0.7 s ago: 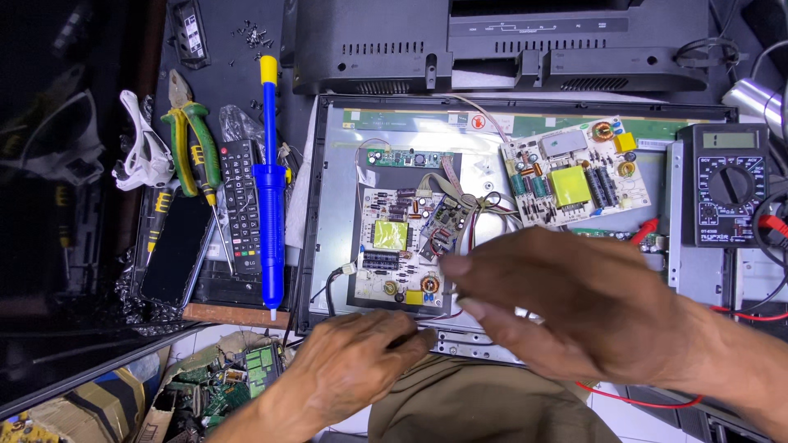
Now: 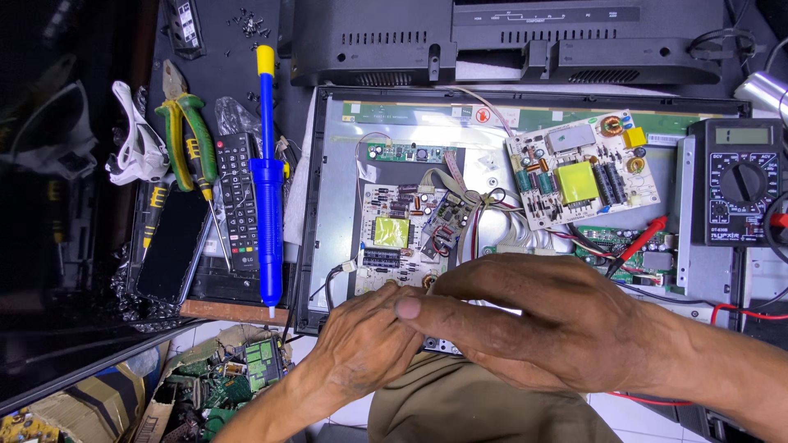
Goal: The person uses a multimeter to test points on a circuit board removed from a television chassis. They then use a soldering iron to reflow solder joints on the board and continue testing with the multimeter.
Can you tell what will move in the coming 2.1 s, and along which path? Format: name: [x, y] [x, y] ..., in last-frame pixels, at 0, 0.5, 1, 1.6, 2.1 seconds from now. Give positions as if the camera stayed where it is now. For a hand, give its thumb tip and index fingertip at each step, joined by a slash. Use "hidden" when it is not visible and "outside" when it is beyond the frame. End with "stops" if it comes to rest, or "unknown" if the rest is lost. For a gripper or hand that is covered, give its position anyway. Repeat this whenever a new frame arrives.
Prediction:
left hand: [419, 330]/[423, 301] [412, 315]/[429, 295] [431, 327]/[423, 323] [435, 321]/[433, 315] [419, 314]/[433, 311]
right hand: [445, 331]/[414, 303] [442, 338]/[409, 319] [443, 347]/[402, 342] [443, 340]/[407, 328] [453, 344]/[422, 329]

